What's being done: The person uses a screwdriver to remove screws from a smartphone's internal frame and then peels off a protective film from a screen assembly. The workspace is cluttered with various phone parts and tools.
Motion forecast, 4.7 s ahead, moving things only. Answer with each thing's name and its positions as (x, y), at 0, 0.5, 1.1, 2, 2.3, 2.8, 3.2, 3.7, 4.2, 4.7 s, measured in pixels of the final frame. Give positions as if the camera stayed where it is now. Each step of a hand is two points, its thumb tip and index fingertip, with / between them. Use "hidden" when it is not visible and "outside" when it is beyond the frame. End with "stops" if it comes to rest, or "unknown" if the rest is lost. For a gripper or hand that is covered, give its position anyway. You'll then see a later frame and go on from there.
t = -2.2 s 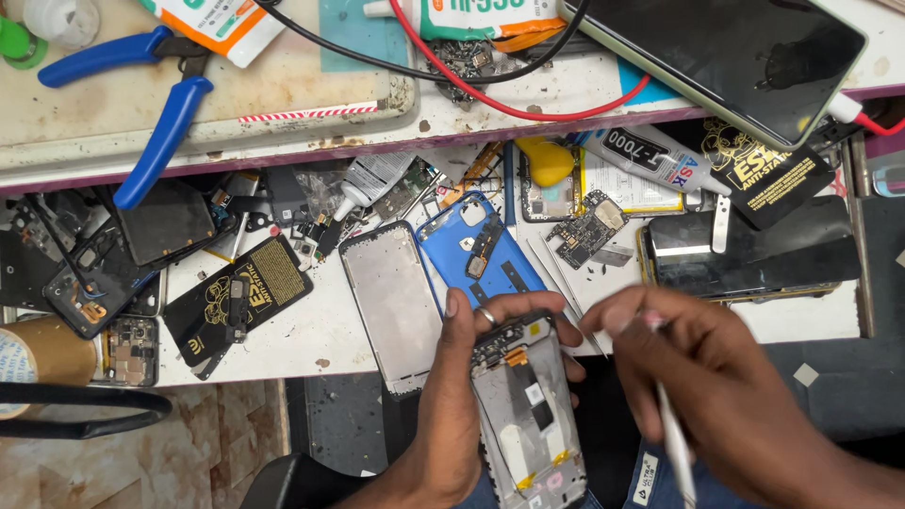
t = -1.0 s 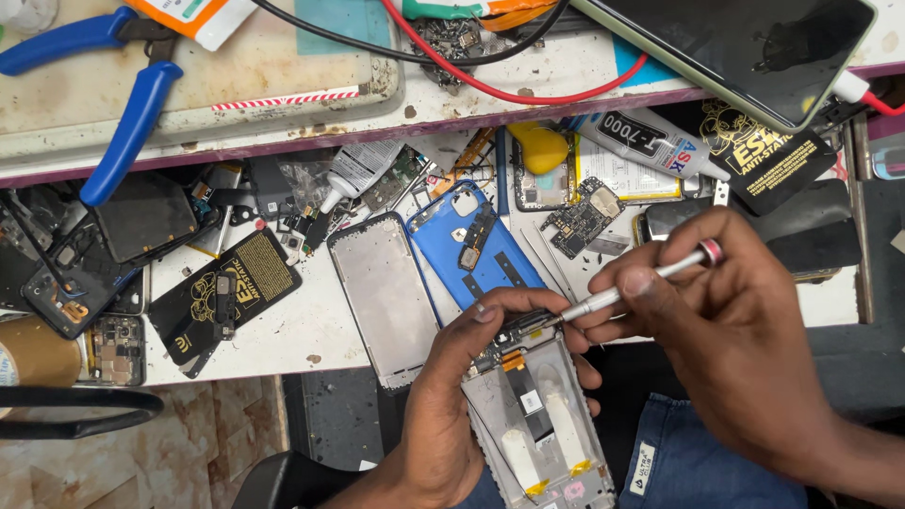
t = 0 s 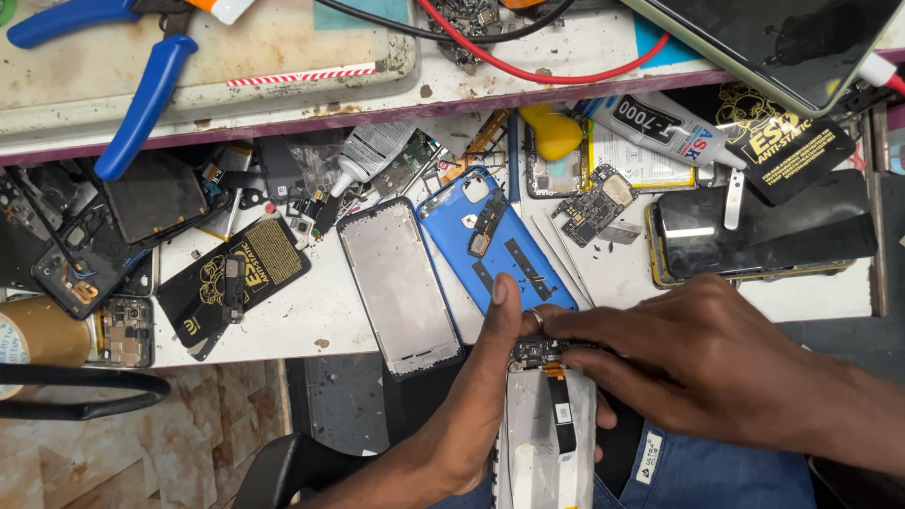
silver phone mid-frame with black rim: (547, 431) (543, 425) (539, 418) (538, 428) (567, 448) (544, 433) (540, 432) (530, 424) (530, 423) (537, 436)
silver screwdriver with red cap: (673, 325) (661, 338) (673, 309) (620, 316) (610, 308) (688, 299) (668, 294) (711, 273) (719, 334) (713, 271)
small black circuit board with antenna wire: (537, 351) (548, 348) (573, 303) (560, 303) (562, 286) (577, 250) (555, 280) (605, 200) (616, 297) (636, 128)
left hand: (490, 285)/(597, 352) (504, 285)/(580, 317) (537, 310)/(576, 319) (552, 334)/(573, 354) (585, 371)/(607, 389) (555, 335)/(604, 353) (555, 307)/(599, 355) (464, 265)/(576, 338) (463, 261)/(573, 325) (488, 271)/(591, 356)
right hand: (586, 367)/(552, 326) (586, 357)/(588, 350) (604, 319)/(606, 321) (587, 330)/(598, 300) (577, 325)/(595, 295) (587, 272)/(583, 269) (584, 286)/(574, 277) (633, 209)/(626, 200) (629, 303)/(617, 302) (656, 164)/(645, 159)

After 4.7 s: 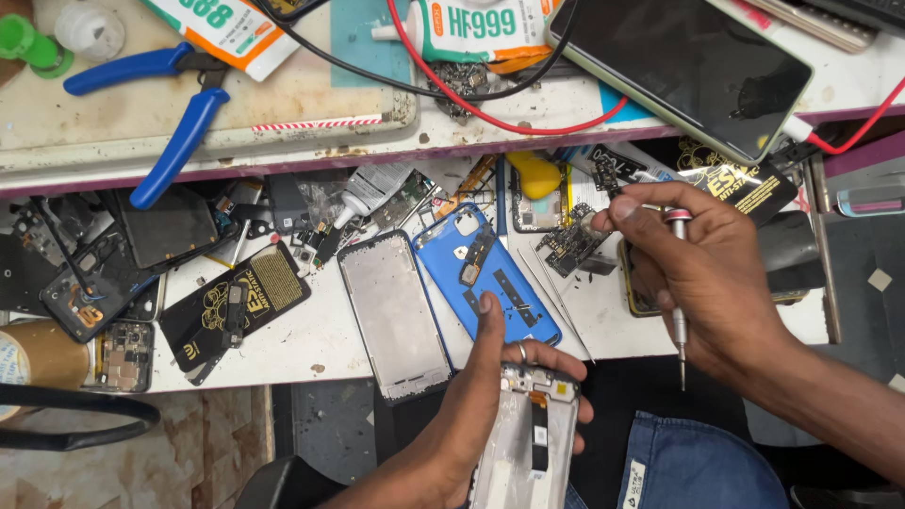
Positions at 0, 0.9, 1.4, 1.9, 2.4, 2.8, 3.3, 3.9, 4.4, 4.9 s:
silver phone mid-frame with black rim: (527, 452) (533, 447) (522, 438) (513, 364) (542, 487) (602, 420) (576, 378) (602, 362) (583, 422) (549, 385)
silver screwdriver with red cap: (680, 297) (614, 255) (606, 280) (636, 388) (754, 435) (839, 418) (879, 355) (841, 399) (799, 398) (736, 363)
small black circuit board with antenna wire: (605, 174) (540, 249) (510, 284) stops
cracked phone screen with silver backing: hidden hidden hidden hidden (542, 487) (602, 420) (576, 378) (602, 362) hidden hidden
left hand: (483, 297)/(577, 378) (515, 303)/(590, 375) (481, 285)/(569, 335) (383, 281)/(469, 276) (315, 405)/(471, 429) (551, 451)/(546, 352) (529, 427)/(489, 332) (546, 396)/(539, 316) (538, 401)/(630, 360) (470, 357)/(608, 343)
right hand: (626, 205)/(618, 200) (559, 259)/(552, 246) (562, 274)/(566, 292) (584, 410)/(580, 390) (664, 380)/(638, 381) (716, 340)/(706, 348) (775, 305)/(800, 232) (736, 350)/(737, 301) (716, 372)/(663, 329) (682, 270)/(644, 270)

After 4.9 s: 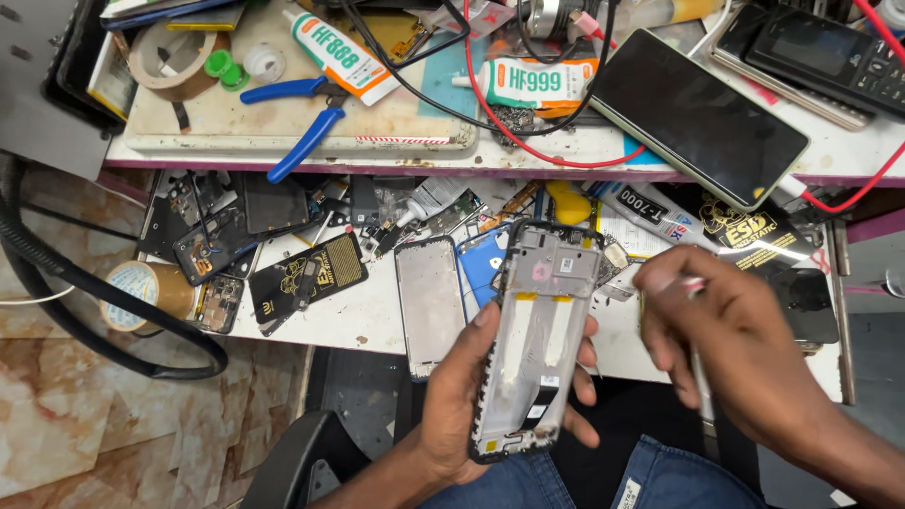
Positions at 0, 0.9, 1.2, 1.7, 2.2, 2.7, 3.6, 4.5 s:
silver phone mid-frame with black rim: (537, 339) (586, 364) (603, 374) (606, 386) (611, 388) (609, 379) (718, 364) (776, 399)
silver screwdriver with red cap: (700, 368) (654, 368) (666, 375) (674, 382) (676, 387) (654, 375) hidden hidden
cracked phone screen with silver backing: hidden (583, 355) (599, 371) (602, 382) (604, 385) (583, 381) (542, 352) (548, 365)
left hand: (482, 303)/(588, 321) (576, 380)/(583, 336) (573, 404)/(601, 338) (582, 431)/(600, 326) (577, 424)/(600, 335) (555, 418)/(585, 334) (501, 363)/(565, 331) (531, 342)/(585, 330)
right hand: (657, 282)/(634, 290) (601, 370)/(595, 343) (592, 397)/(603, 345) (602, 412)/(611, 329) (607, 424)/(615, 353) (605, 405)/(583, 331) (799, 322)/(674, 311) (899, 366)/(829, 346)

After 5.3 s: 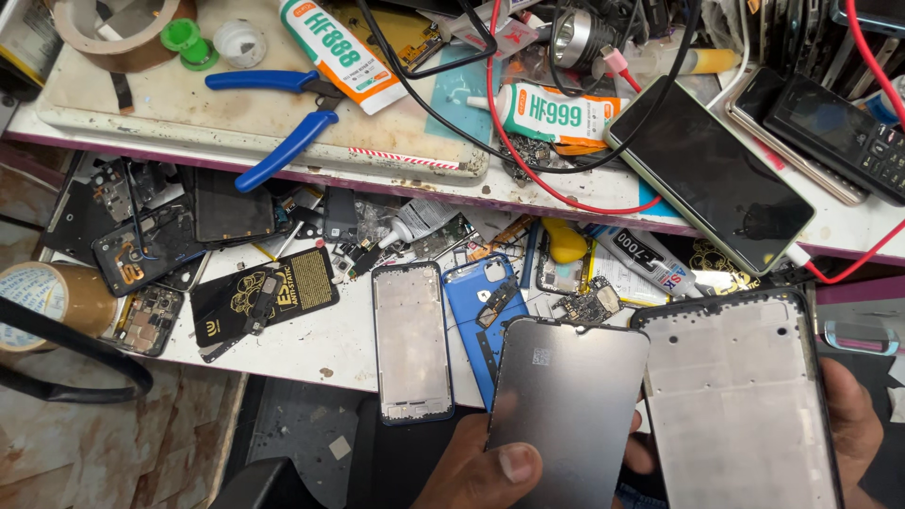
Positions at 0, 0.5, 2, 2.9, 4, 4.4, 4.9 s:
silver phone mid-frame with black rim: (738, 421) (744, 402) (664, 423) (433, 379) (382, 402) (399, 393) (461, 401)
silver screwdriver with red cap: hidden hidden hidden (657, 365) (584, 351) (587, 365) (587, 365)
cracked phone screen with silver backing: (563, 424) (353, 326) (416, 332) hidden hidden hidden (430, 323)
left hand: (561, 419)/(613, 384) (362, 297)/(398, 299) (406, 319)/(379, 287) (391, 267)/(443, 290) (428, 331)/(464, 345) (411, 297)/(465, 338) (454, 294)/(490, 311)
right hand: (824, 378)/(768, 364) (808, 371)/(759, 350) (714, 343)/(640, 348) (632, 334)/(616, 306) (574, 358)/(589, 322) (666, 330)/(679, 334) (615, 351)/(623, 333)

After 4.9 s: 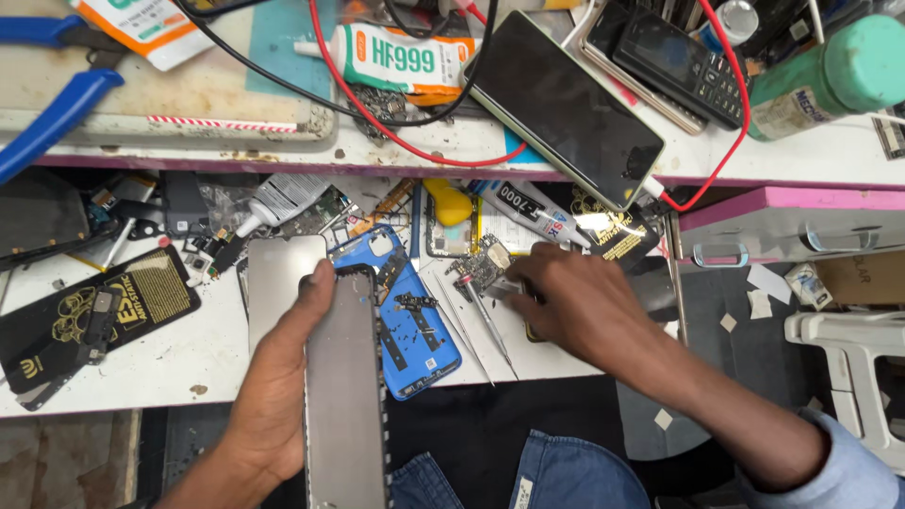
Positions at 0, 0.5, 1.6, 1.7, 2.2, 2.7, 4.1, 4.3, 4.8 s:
silver phone mid-frame with black rim: (345, 396) (353, 399) (354, 389) (359, 385) (410, 383) (456, 407) (480, 418) (479, 420) (486, 430)
small metal razor blade: hidden hidden (503, 311) (504, 310) (507, 319) (473, 345) (435, 392) (430, 390) (437, 381)
left hand: (316, 276)/(368, 287) (341, 281)/(374, 289) (335, 277)/(375, 288) (329, 280)/(373, 286) (343, 298)/(409, 297) (346, 324)/(440, 296) (375, 354)/(472, 304) (399, 342)/(486, 310) (399, 339)/(443, 310)
right hand: (511, 305)/(517, 284) (513, 306)/(526, 302) (519, 320)/(497, 280) (518, 319)/(499, 284) (499, 321)/(493, 308) (492, 364)/(484, 313) (460, 385)/(464, 361) (453, 386)/(453, 364) (463, 388)/(457, 368)

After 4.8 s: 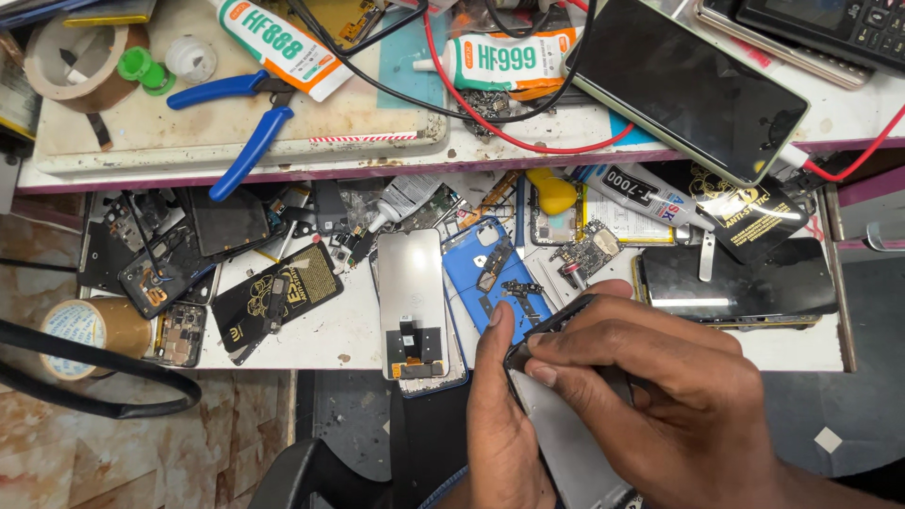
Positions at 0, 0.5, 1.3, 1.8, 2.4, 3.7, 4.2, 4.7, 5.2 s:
silver phone mid-frame with black rim: (577, 417) (582, 420) (577, 423) (560, 402) (538, 389) (518, 382) (517, 351) (521, 344) (522, 361)
small metal razor blade: (520, 359) (522, 364) (519, 360) (516, 400) hidden hidden (490, 382) (528, 378) (566, 374)
left hand: (492, 324)/(537, 300) (496, 315)/(542, 289) (493, 305)/(563, 280) (459, 305)/(535, 282) (430, 263)/(594, 277) (417, 263)/(573, 262) (410, 248)/(553, 246) (431, 230)/(560, 247) (433, 226)/(561, 264)
right hand: (545, 368)/(539, 348) (559, 373)/(556, 357) (566, 376)/(555, 357) (544, 413)/(536, 386) (533, 438)/(531, 430) (505, 460)/(480, 443) (516, 421)/(515, 418) (519, 486)/(496, 472) (591, 374)/(579, 347)

